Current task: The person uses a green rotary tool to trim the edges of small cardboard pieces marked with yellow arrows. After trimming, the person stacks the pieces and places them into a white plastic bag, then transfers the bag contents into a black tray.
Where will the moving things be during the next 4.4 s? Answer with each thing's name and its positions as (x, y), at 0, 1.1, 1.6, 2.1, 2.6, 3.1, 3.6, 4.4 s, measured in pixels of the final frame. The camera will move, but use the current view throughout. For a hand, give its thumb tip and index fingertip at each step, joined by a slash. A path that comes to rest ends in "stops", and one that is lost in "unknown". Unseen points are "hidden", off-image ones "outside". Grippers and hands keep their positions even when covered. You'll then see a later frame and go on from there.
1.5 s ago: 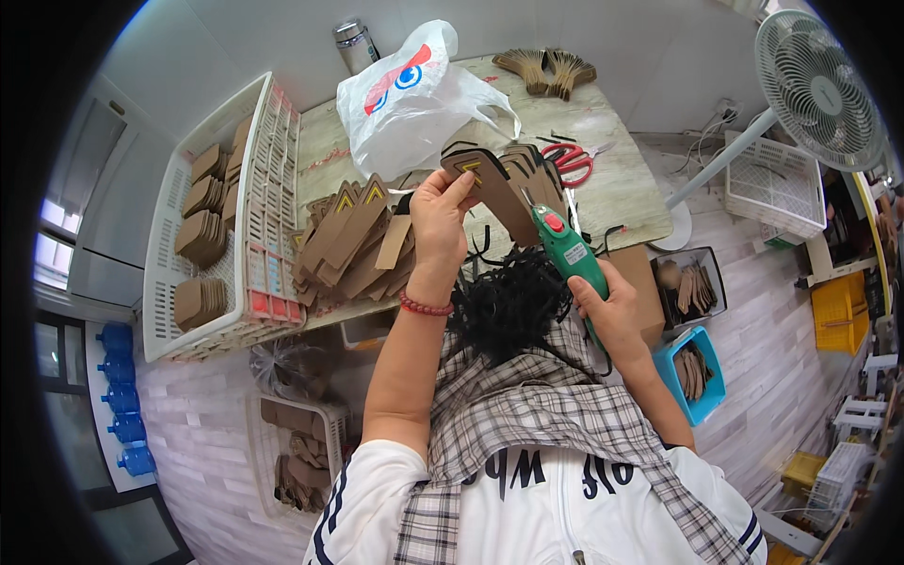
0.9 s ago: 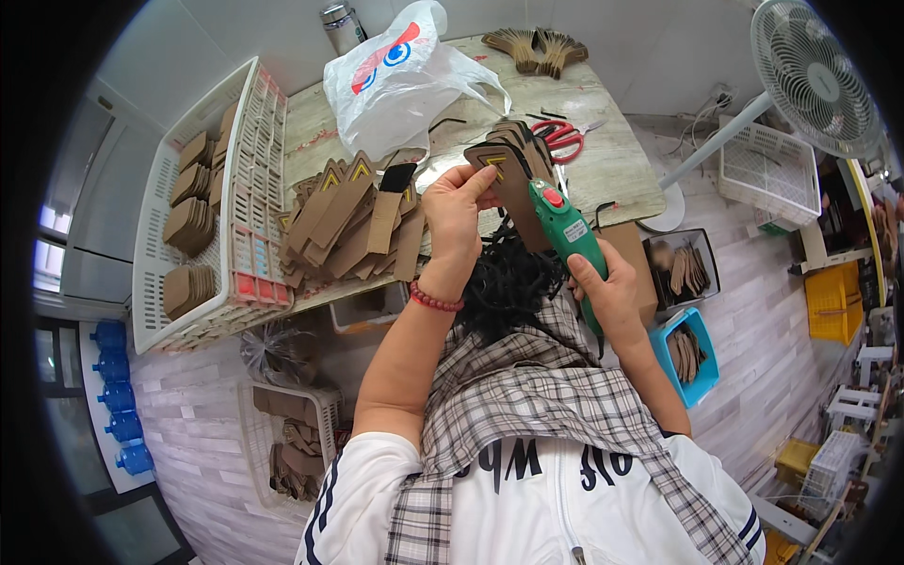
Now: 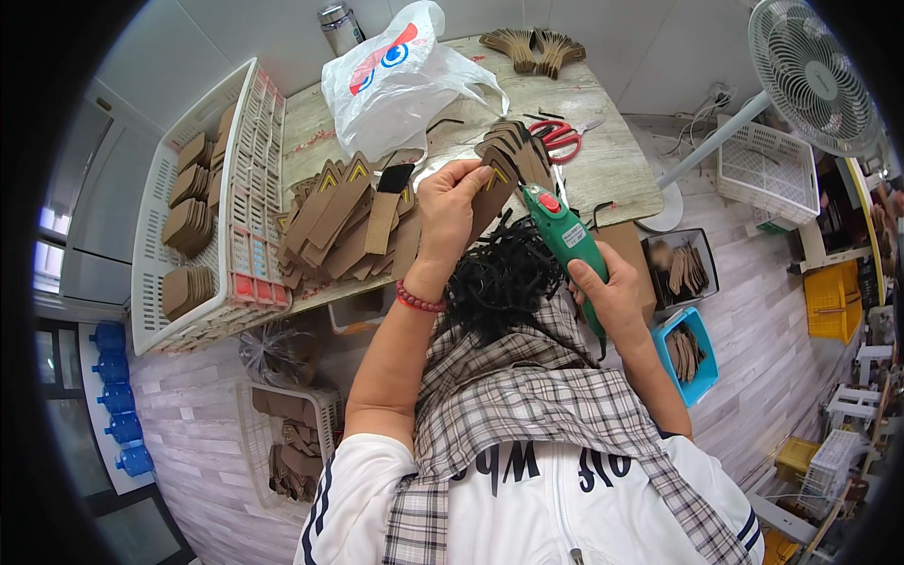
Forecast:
brown strip with yellow arrow: (483, 206) (456, 207) (463, 212) (381, 217) stops
brown strip with yellow arrow: hidden hidden hidden (513, 170) (512, 168) (490, 179) (509, 194) (484, 206)
left hand: (488, 170)/(492, 165) (473, 189)/(474, 186) (484, 195)/(483, 193) (471, 160)/(458, 149) (490, 165)/(475, 158) (465, 156)/(466, 150) (485, 167)/(484, 165) (488, 165)/(495, 164)

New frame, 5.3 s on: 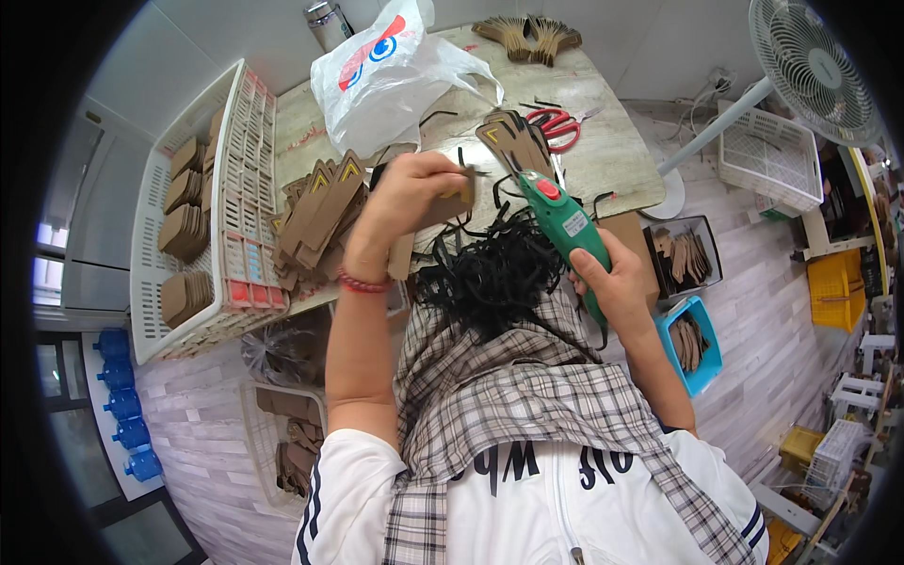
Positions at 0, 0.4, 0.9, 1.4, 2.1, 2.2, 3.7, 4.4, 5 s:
green electric cutter: (572, 230) (591, 238) (582, 221) (560, 235) (573, 231) (573, 231) (583, 231) (591, 245) (581, 246)
brown strip with yellow arrow: (435, 205) (376, 210) (376, 210) (376, 210) (376, 210) (376, 210) hidden hidden hidden
brown strip with yellow arrow: hidden (517, 159) (492, 141) (493, 181) (505, 211) (503, 211) (411, 207) (378, 212) (378, 212)
stack of black-edged brown strips: (517, 147) (517, 147) (517, 147) (517, 147) (517, 147) (517, 147) (517, 147) (522, 196) (509, 176)
left hand: (452, 180)/(452, 178) (511, 155)/(475, 128) (461, 132)/(454, 126) (465, 150)/(464, 149) (492, 170)/(495, 170) (492, 169)/(495, 170) (444, 179)/(439, 177) (510, 179)/(484, 143) (467, 161)/(432, 139)
right hand: (573, 253)/(571, 241) (593, 254)/(589, 250) (583, 240)/(583, 238) (561, 258)/(562, 245) (573, 254)/(572, 243) (573, 255)/(572, 244) (585, 252)/(583, 245) (592, 260)/(591, 260) (584, 264)/(583, 268)

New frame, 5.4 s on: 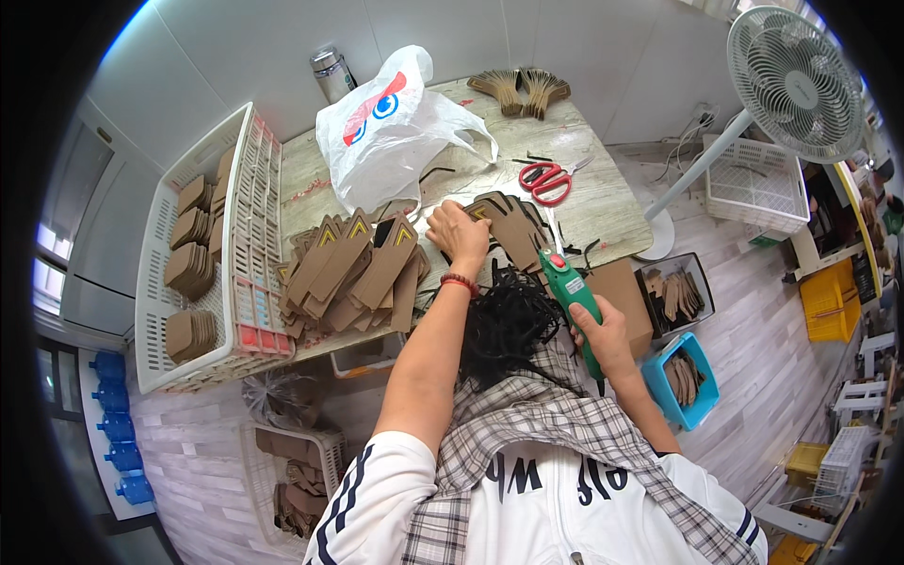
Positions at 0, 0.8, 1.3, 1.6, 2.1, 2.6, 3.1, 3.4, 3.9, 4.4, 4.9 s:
green electric cutter: (572, 292) (562, 289) (569, 286) (573, 283) (576, 284) (581, 288) (597, 284) (590, 297) (569, 311) stops
brown strip with yellow arrow: (508, 234) (496, 228) (512, 238) (519, 249) (505, 255) (504, 262) (501, 257) (477, 207) (477, 225) stops
left hand: (486, 221)/(459, 210) (467, 204)/(464, 203) (485, 213)/(482, 215) (495, 221)/(493, 220) (498, 226)/(498, 221) (508, 236)/(510, 228) (505, 232)/(504, 231) (465, 240)/(469, 239) (493, 248)/(493, 245) (500, 249)/(500, 245) (500, 244)/(498, 242)
right hand: (573, 307)/(574, 308) (562, 311)/(565, 298) (568, 309)/(569, 295) (571, 306)/(572, 293) (576, 306)/(576, 296) (582, 311)/(582, 298) (599, 302)/(596, 299) (591, 313)/(589, 305) (569, 331)/(573, 323) stops

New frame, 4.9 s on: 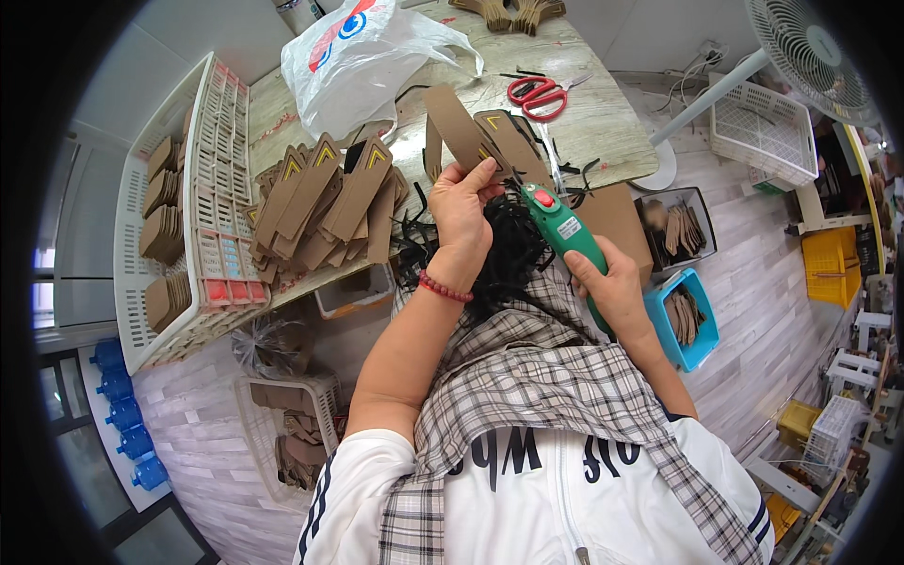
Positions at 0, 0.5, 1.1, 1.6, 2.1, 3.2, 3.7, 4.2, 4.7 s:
green electric cutter: (566, 233) (570, 233) (567, 233) (569, 227) (568, 212) (580, 227) (576, 230) (578, 234) (565, 218)
brown strip with yellow arrow: (460, 134) (462, 130) (461, 130) (474, 134) (488, 139) (371, 127) (306, 181) stops
brown strip with yellow arrow: (432, 147) (434, 147) (435, 147) (441, 151) (444, 151) (469, 197) (469, 197) (480, 189) (480, 174)
left hand: (487, 160)/(485, 157) (491, 163)/(489, 158) (490, 162)/(488, 159) (502, 171)/(501, 169) (509, 177)/(510, 173) (354, 143)/(355, 139) (330, 138)/(318, 127) (438, 191)/(426, 183) (434, 140)/(432, 136)
right hand: (568, 256)/(570, 251) (570, 255)/(573, 250) (569, 255)/(571, 251) (572, 249)/(572, 247) (571, 234)/(571, 234) (580, 243)/(580, 241) (578, 249)/(577, 249) (580, 253)/(580, 253) (568, 245)/(571, 231)

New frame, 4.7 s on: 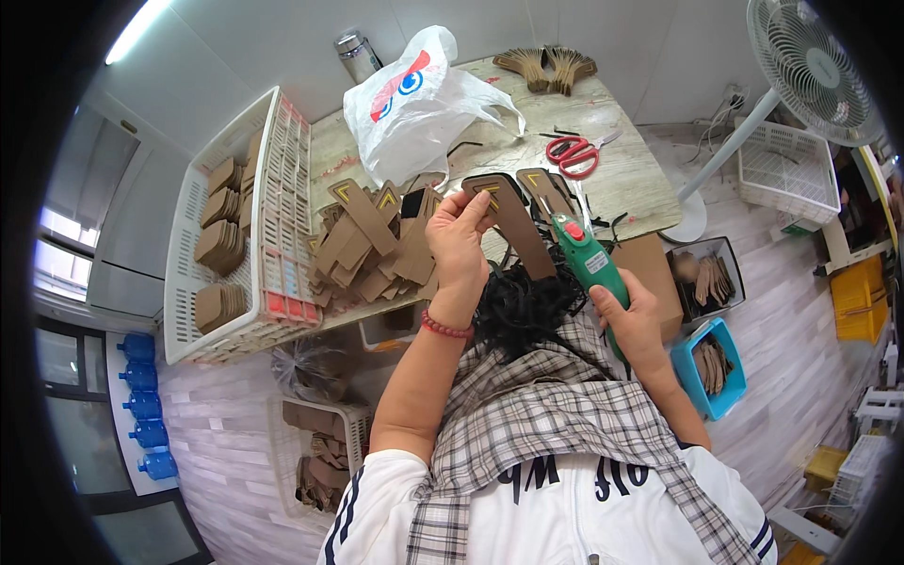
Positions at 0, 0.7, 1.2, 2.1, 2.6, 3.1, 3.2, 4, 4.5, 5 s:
green electric cutter: (592, 266) (595, 275) (598, 272) (598, 273) (614, 265) (601, 282) stops
brown strip with yellow arrow: (518, 225) (539, 235) (544, 255) (516, 261) (494, 233) (480, 210) (481, 208) (483, 194) (483, 193) (494, 198)
left hand: (481, 194)/(479, 191) (510, 206)/(510, 208) (525, 220)/(527, 221) (532, 227)/(534, 222) (506, 195)/(505, 194) (520, 227)/(526, 227) (519, 224)/(526, 224) (522, 225)/(525, 225) (521, 226)/(524, 224) (526, 233)/(529, 232)
right hand: (593, 289)/(597, 278) (596, 295)/(596, 288) (598, 291)/(599, 287) (599, 296)/(598, 286) (614, 287)/(613, 279) (601, 302)/(604, 293) (599, 304)/(602, 294) unknown

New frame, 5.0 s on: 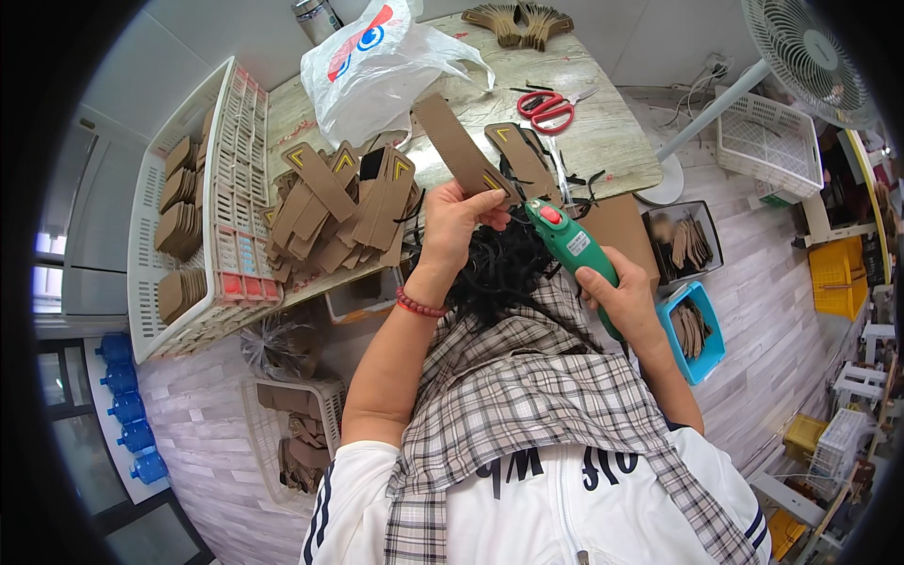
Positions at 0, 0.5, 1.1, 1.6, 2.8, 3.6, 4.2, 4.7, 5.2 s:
green electric cutter: (576, 247) (571, 242) (591, 239) (590, 238) (577, 231) (573, 226) (581, 223) (581, 229) (581, 232)
brown strip with yellow arrow: (462, 153) (474, 162) (361, 221) stops
brown strip with yellow arrow: hidden hidden (520, 159) (500, 169) (514, 158) (511, 173) (527, 199) (500, 193) (499, 195)
left hand: (498, 191)/(501, 190) (512, 210)/(514, 210) (465, 166)/(456, 165) (498, 157)/(464, 123) (496, 143)/(491, 129) (490, 144)/(487, 145) (511, 167)/(508, 165) (495, 163)/(498, 157) (500, 167)/(506, 160)
right hand: (579, 272)/(579, 260) (575, 266)/(576, 254) (593, 259)/(592, 258) (594, 258)/(591, 259) (579, 248)/(579, 250) (573, 247)/(575, 243) (580, 244)/(580, 240) (582, 253)/(582, 249) (583, 256)/(581, 249)

